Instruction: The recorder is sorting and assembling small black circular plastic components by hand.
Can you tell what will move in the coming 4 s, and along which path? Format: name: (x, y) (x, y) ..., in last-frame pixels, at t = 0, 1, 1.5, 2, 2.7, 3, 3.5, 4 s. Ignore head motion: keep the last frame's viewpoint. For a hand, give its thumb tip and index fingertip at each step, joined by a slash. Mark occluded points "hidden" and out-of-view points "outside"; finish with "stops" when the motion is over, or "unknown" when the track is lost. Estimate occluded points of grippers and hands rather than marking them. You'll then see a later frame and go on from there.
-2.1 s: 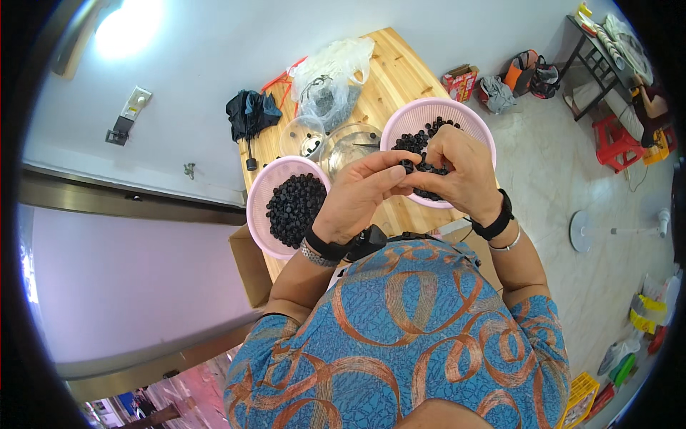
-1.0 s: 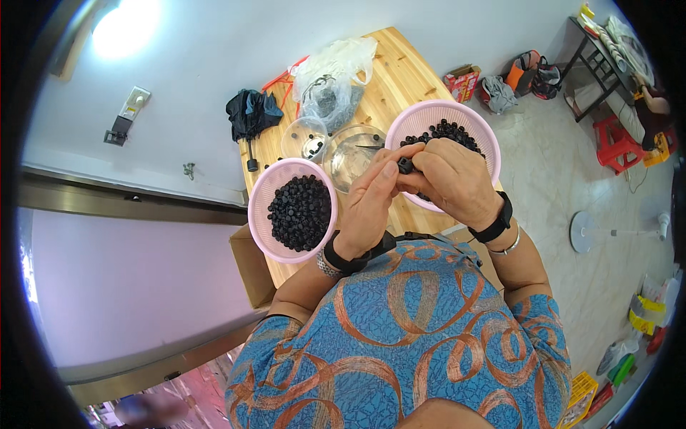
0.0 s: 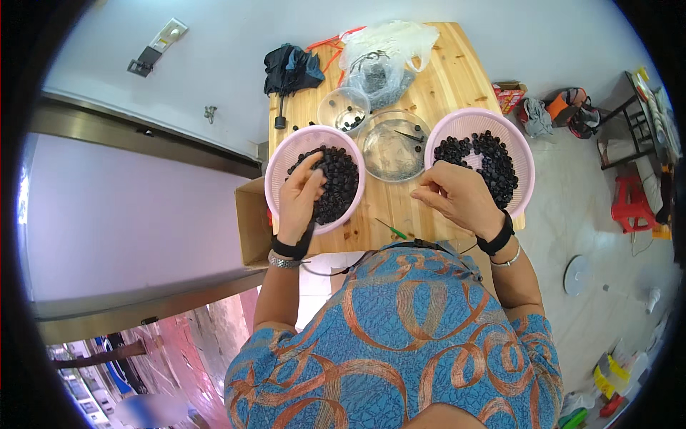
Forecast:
small black plastic insert: hidden hidden hidden (347, 162) (352, 193) (342, 197) (352, 185) (362, 183)
left hand: (320, 172)/(323, 158) (337, 232)/(340, 220) (338, 220)/(343, 209) (328, 173)/(336, 164) (345, 196)/(348, 189) (334, 201)/(336, 194) (347, 190)/(349, 179) (356, 187)/(360, 177)
right hand: (419, 194)/(432, 187) (354, 121)/(355, 119) (350, 122)/(346, 122) (351, 166)/(343, 157) (395, 170)/(396, 166) (393, 168)/(394, 167) (399, 161)/(400, 157) (401, 148)/(399, 145)

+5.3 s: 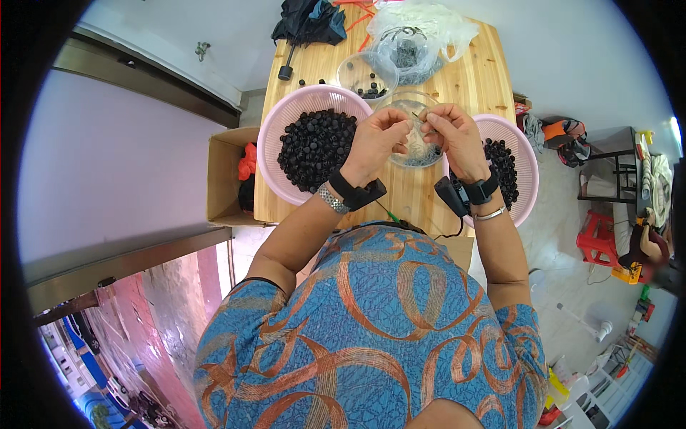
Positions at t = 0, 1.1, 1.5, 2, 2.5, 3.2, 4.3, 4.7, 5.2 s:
small black plastic insert: hidden hidden hidden (429, 147) (450, 168) (523, 206) (568, 233) (569, 234) (564, 225)
left hand: (410, 124)/(411, 122) (419, 126)/(422, 119) (412, 127)/(409, 110) (420, 157)/(425, 137) (439, 176)/(445, 159) (484, 187)/(488, 181) (564, 228)/(569, 217) (565, 236)/(571, 232) (547, 196)/(549, 190)
right hand: (430, 119)/(427, 114) (434, 128)/(432, 120) (447, 130)/(442, 125) (448, 160)/(449, 151) (459, 182)/(465, 165) (523, 213)/(527, 204) (574, 238)/(572, 229) (570, 236)/(568, 224) (563, 232)/(565, 218)

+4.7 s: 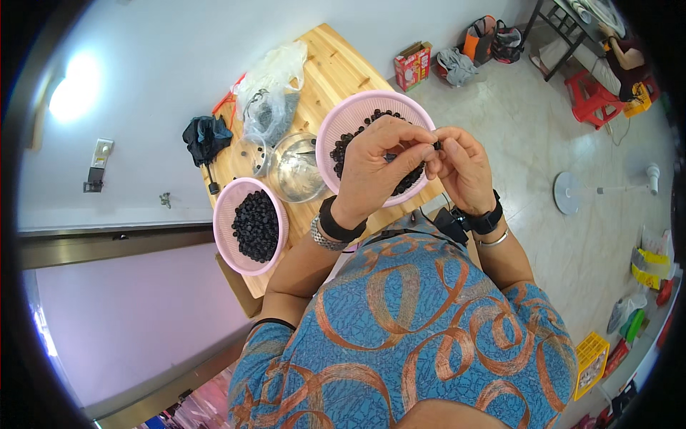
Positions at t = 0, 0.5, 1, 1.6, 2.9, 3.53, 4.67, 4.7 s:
small black plastic insert: (437, 145) (440, 137) (476, 131) (453, 134) (399, 153) (340, 168) (322, 168) (322, 167)
black round plastic cap: hidden hidden hidden hidden (349, 157) (320, 168) stops
left hand: (425, 154)/(430, 142) (399, 130)/(402, 122) (401, 158)/(406, 153) (391, 154)/(394, 148) (339, 168)/(344, 145) (314, 183)/(318, 156) (307, 178)/(316, 153) (307, 177)/(317, 152)
right hand: (449, 143)/(433, 134) (445, 145)/(436, 130) (483, 137)/(475, 125) (461, 138)/(451, 129) (406, 158)/(396, 145) (346, 179)/(340, 161) (335, 181)/(334, 165) (335, 181)/(335, 165)

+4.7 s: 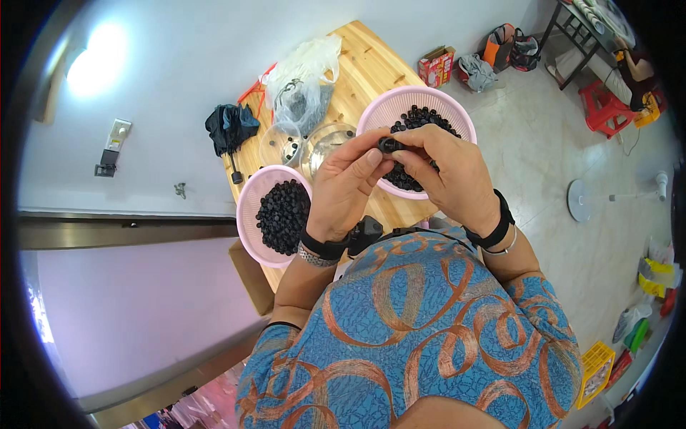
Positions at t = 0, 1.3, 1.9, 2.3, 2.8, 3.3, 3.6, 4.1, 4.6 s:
black round plastic cap: (386, 145) (394, 140) (391, 136) (392, 137) (395, 151) (397, 170) (399, 167) (354, 160) (320, 181)
left hand: (372, 154)/(382, 130) (383, 148)/(385, 124) (380, 145)/(383, 126) (381, 147)/(382, 127) (382, 157)/(387, 139) (383, 172)/(392, 159) (384, 171)/(394, 159) (339, 165)/(353, 153) (311, 190)/(315, 173)
right hand: (404, 158)/(406, 141) (409, 154)/(413, 138) (408, 150)/(412, 137) (404, 149)/(414, 134) (403, 160)/(410, 143) (401, 187)/(411, 166) (402, 184)/(411, 164) (383, 167)/(379, 160) (328, 177)/(321, 161)

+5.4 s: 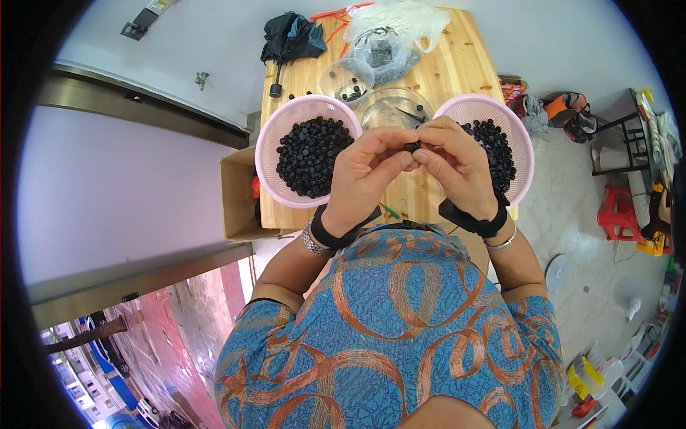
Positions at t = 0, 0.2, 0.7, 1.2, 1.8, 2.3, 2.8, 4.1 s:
small black plastic insert: hidden hidden hidden hidden hidden hidden (332, 144) (411, 142)
left hand: (406, 158)/(410, 137) (402, 149)/(405, 128) (316, 141)/(309, 130) (348, 82)/(352, 80) (352, 93)/(349, 90) (358, 97)/(364, 97) (324, 145)/(330, 138) (409, 153)/(411, 132)
right hand: (419, 158)/(413, 138) (420, 141)/(407, 126) (429, 154)/(420, 148) (433, 180)/(428, 174) (441, 184)/(438, 180) (400, 136)/(400, 136) (396, 137)/(399, 138) (449, 141)/(442, 131)

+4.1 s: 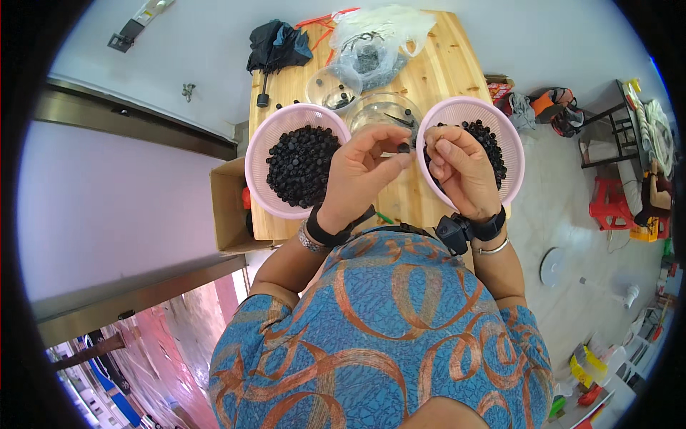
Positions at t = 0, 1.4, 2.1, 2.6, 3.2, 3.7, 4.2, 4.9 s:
small black plastic insert: (404, 148) (436, 164) (447, 169) (452, 172) (458, 183) (472, 193) (545, 217) (553, 210)
left hand: (403, 159)/(404, 138) (428, 174)/(427, 152) (440, 178)/(441, 157) (443, 179)/(447, 161) (444, 188)/(452, 172) (460, 190)/(463, 181) (475, 166)/(479, 161) (470, 171)/(474, 170)
right hand: (443, 145)/(435, 135) (454, 177)/(455, 167) (466, 183)/(474, 178) (470, 186)/(478, 181) (467, 194)/(472, 188) (474, 201)/(477, 185) (544, 223)/(547, 210) (556, 217)/(557, 205)

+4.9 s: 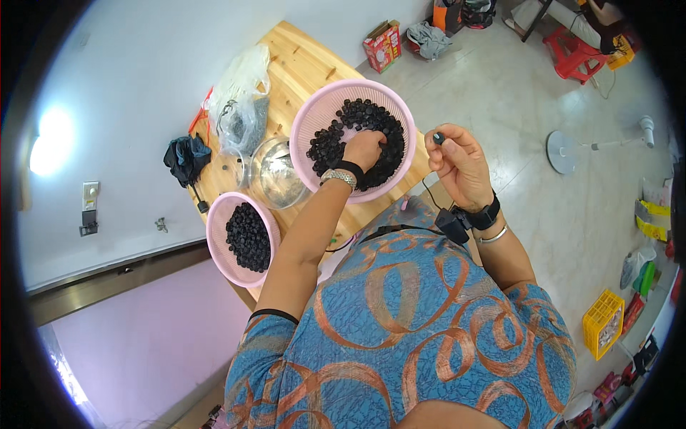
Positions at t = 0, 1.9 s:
small black plastic insert: (438, 138) (350, 159)
left hand: (377, 147)/(382, 142) (330, 167)/(335, 148)
right hand: (449, 142)/(440, 128) (356, 165)/(345, 156)

